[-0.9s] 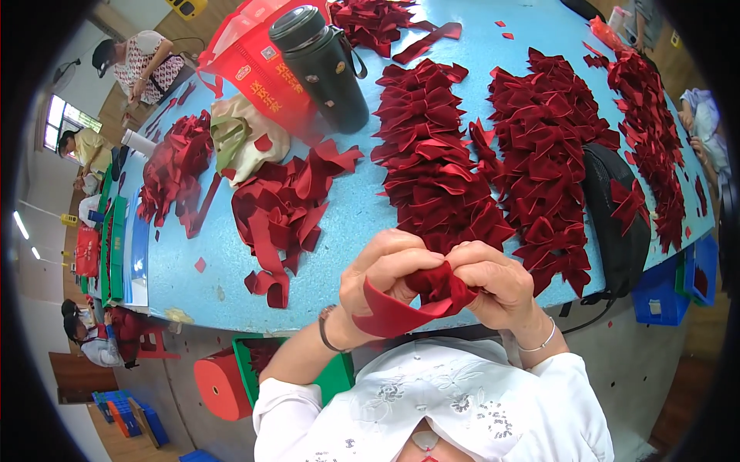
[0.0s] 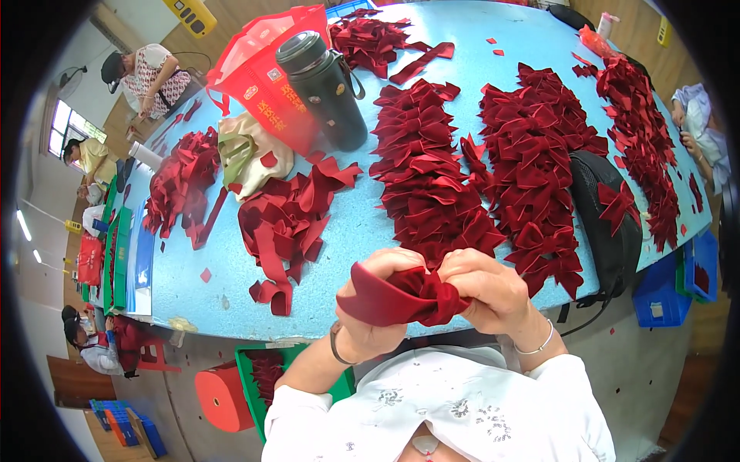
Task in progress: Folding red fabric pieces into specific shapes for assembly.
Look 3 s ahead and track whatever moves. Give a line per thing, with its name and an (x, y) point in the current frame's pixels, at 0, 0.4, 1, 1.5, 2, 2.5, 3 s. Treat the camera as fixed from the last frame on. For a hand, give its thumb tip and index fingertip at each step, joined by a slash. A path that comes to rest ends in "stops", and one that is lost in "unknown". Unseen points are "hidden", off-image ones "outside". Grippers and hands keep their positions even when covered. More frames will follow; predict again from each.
red velvet ribbon bow: (430, 297) (433, 293) (454, 306) (443, 274) (435, 267) (432, 270) (430, 279)
left hand: (423, 298)/(417, 269) (430, 284)/(417, 261) (428, 292)/(445, 281) (433, 261)/(444, 256) (414, 256)/(412, 247) (406, 261)/(403, 254) (408, 267)/(396, 259)
right hand: (441, 310)/(443, 290) (447, 305)/(446, 292) (469, 315)/(466, 300) (474, 291)/(463, 278) (451, 273)/(450, 261) (448, 268)/(446, 256) (446, 281)/(449, 271)

